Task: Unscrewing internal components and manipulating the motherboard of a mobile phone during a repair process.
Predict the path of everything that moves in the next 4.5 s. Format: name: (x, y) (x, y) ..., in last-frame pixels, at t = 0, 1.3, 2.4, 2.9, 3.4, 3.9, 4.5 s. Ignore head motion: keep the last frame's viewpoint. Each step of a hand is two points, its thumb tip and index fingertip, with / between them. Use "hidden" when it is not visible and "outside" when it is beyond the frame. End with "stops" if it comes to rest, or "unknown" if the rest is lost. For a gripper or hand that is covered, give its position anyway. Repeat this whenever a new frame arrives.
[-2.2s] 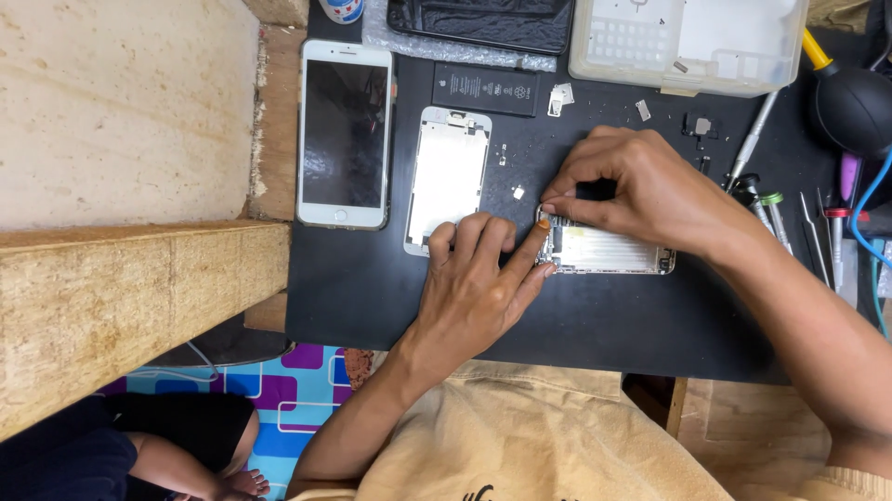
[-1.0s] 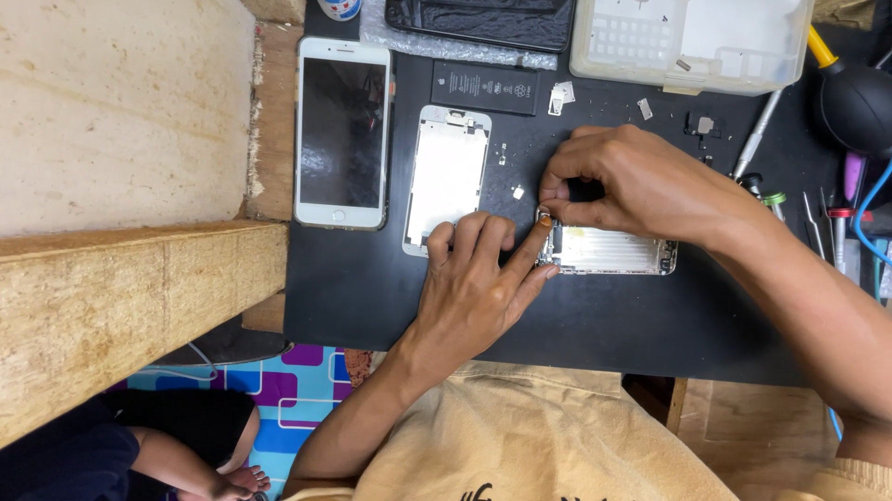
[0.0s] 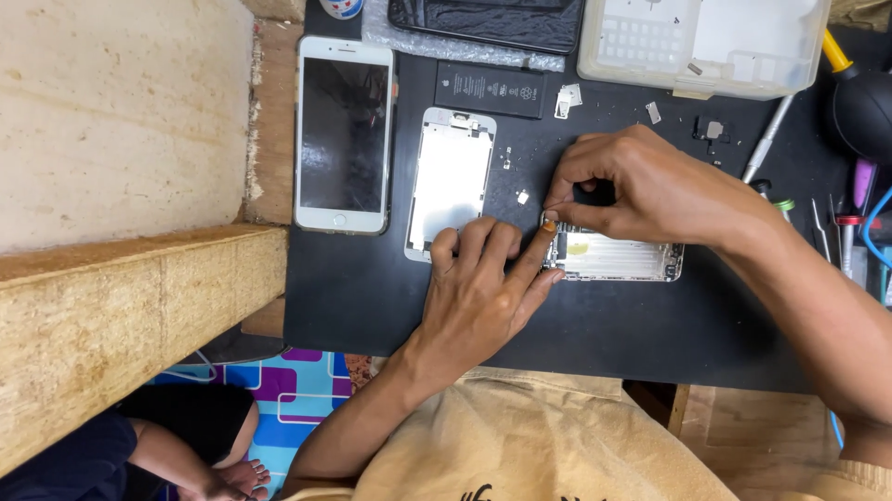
red-capped screwdriver: hidden (854, 244) (867, 279) (698, 176) (648, 178) (644, 186) (638, 179)
right hand: (552, 217)/(551, 220) (837, 287)/(839, 289) (868, 299)/(880, 285) (634, 195)/(653, 183) (597, 196)/(619, 191) (588, 198)/(597, 205) (580, 195)/(573, 206)

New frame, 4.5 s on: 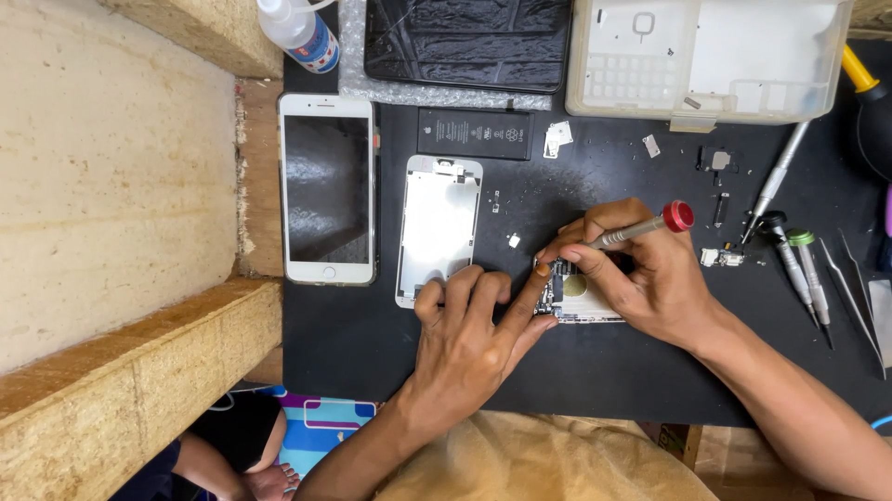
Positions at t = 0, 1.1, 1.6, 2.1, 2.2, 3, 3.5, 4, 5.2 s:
opened phone chassis with motherboard: (588, 295) (588, 295) (588, 295) (611, 292) (614, 297) (614, 348) (613, 407) (616, 426) (621, 424)
red-capped screwdriver: (630, 232) (668, 214) (568, 257) (556, 228) (560, 232) (656, 297) (694, 351) (701, 375) (710, 392)
left hand: (552, 315)/(543, 268) (555, 318)/(543, 272) (553, 331)/(540, 282) (549, 329)/(531, 291) (549, 333)/(523, 282) (597, 361)/(594, 346) (617, 412)/(632, 379) (626, 436)/(644, 402) (630, 448)/(637, 402)
right hand: (567, 251)/(562, 258) (610, 232)/(622, 228) (555, 267)/(549, 257) (549, 270)/(567, 272) (551, 280)/(568, 282) (609, 341)/(601, 322) (642, 383)/(638, 380) (647, 386)/(659, 398) (667, 384)/(666, 393)

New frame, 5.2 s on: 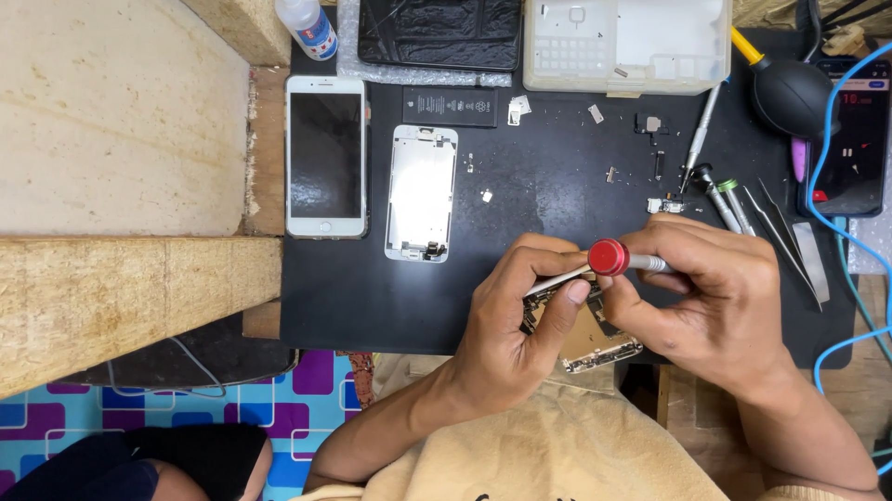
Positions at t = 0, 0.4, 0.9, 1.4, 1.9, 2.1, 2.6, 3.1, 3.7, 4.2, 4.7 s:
opened phone chassis with motherboard: (585, 327) (589, 335) (582, 333) (580, 329) (574, 331) (571, 325) (551, 306) stops
red-capped screwdriver: (644, 262) (633, 268) (622, 277) (615, 269) (618, 261) (622, 252) (623, 237) (650, 243) (657, 245) (636, 314) (647, 342)
small square camera module: hidden hidden hidden hidden hidden hidden (573, 246) (580, 250) (582, 251) (576, 249) (587, 257)
left hand: (577, 288)/(584, 265) (577, 283)/(580, 265) (571, 286)/(574, 271) (565, 268)/(567, 260) (566, 258)/(565, 251) (558, 258)/(568, 245) (539, 253)/(554, 234) (546, 258)/(561, 238) (548, 258)/(563, 238) (550, 253)/(563, 233) (550, 264)/(570, 242)
right hand: (611, 262)/(610, 268) (599, 263)/(610, 270) (610, 273)/(608, 280) (600, 262)/(596, 268) (596, 255)/(596, 269) (597, 247)/(599, 266) (597, 235)/(599, 243) (598, 239)/(597, 239) (597, 239)/(607, 233) (586, 263)/(599, 244) (603, 280)/(604, 260)

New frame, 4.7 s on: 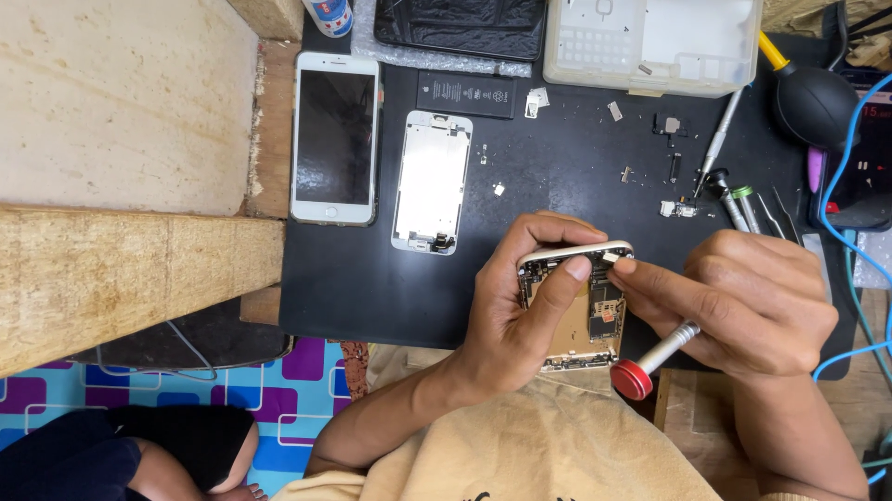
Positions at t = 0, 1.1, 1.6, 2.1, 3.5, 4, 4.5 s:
opened phone chassis with motherboard: (574, 309) (574, 310) (582, 245) (578, 251) stops
red-capped screwdriver: (669, 348) (646, 324) (665, 159) (654, 149) (654, 169) (639, 177) (638, 177)
left hand: (576, 263)/(595, 241) (593, 251)/(597, 235) (581, 180)/(584, 170) (577, 183)/(581, 178) (585, 197)/(581, 188) (573, 190)/(570, 182) (570, 197)/(569, 181)
right hand: (627, 282)/(628, 262) (615, 258)/(620, 242) (603, 168)/(613, 152) (591, 179)/(604, 192) (598, 194)/(608, 203) (597, 186)/(597, 205) (589, 205)/(595, 209)

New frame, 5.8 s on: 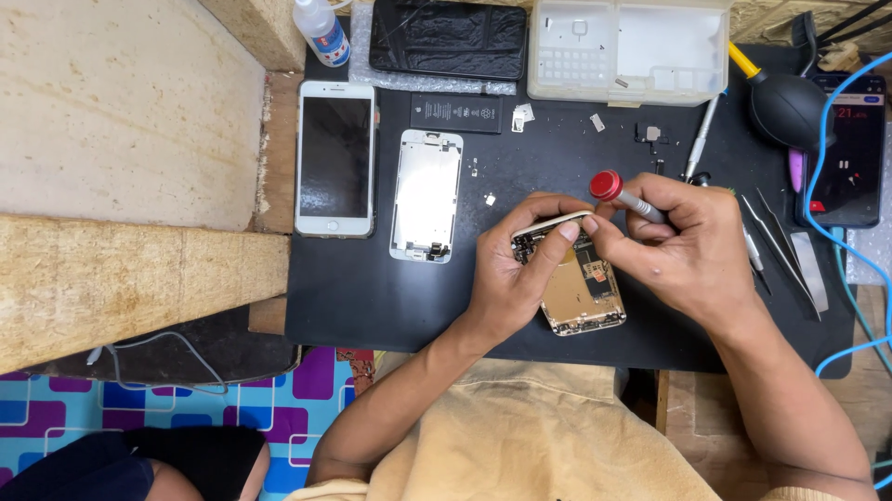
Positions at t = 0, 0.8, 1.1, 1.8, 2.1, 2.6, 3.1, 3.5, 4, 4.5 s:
opened phone chassis with motherboard: (571, 276) (563, 282) (565, 279) (556, 259) (559, 256) (595, 275) (587, 241) (583, 244) (578, 239) (578, 239)
red-capped screwdriver: (640, 206) (622, 213) (629, 208) (596, 193) (606, 181) (565, 205) (543, 190) (552, 199) (543, 222) (507, 184)
left hand: (572, 225)/(584, 212) (567, 225)/(579, 215) (568, 223)/(579, 215) (552, 198)/(557, 182) (548, 207)/(555, 183) (556, 310)/(533, 236) (528, 272)/(519, 224) (528, 270)/(518, 226) (526, 273)/(523, 236) (526, 282)/(528, 254)
right hand: (591, 220)/(609, 232) (586, 223)/(595, 231) (594, 218)/(606, 235) (569, 210)/(566, 208) (567, 210)/(569, 210) (554, 241)/(594, 244) (542, 216)/(559, 223) (548, 214)/(544, 214) (537, 225)/(522, 209) (496, 215)/(490, 206)

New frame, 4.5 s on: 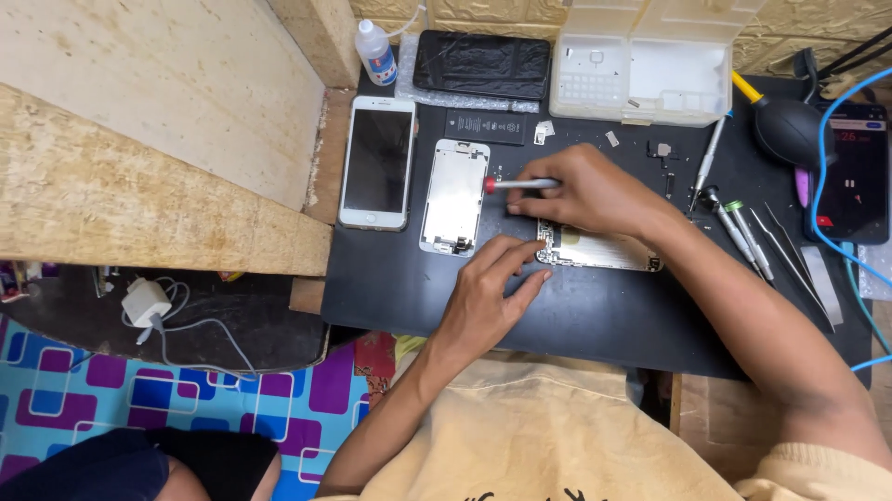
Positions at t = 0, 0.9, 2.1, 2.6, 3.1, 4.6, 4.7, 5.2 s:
opened phone chassis with motherboard: (599, 246) (599, 246) (599, 246) (599, 246) (601, 241) (579, 249) (569, 251) (550, 262)
red-capped screwdriver: (530, 184) (826, 262) hidden hidden hidden (816, 265) stops
black and silver phone component: (684, 221) (684, 221) (684, 221) (684, 221) (684, 221) (499, 212) stops
left hand: (545, 272)/(546, 245) (542, 263)/(538, 234) (545, 262)/(546, 234) (557, 260)/(555, 222) (582, 260)/(594, 206) (518, 223)/(515, 207) (510, 218)/(507, 207) (512, 222)/(504, 204)
right hand: (519, 211)/(514, 203) (827, 280)/(835, 272) (721, 215)/(722, 194) (705, 221)/(713, 192) (728, 216)/(728, 211) (581, 268)/(577, 215) (575, 273)/(566, 226) (584, 272)/(554, 274)

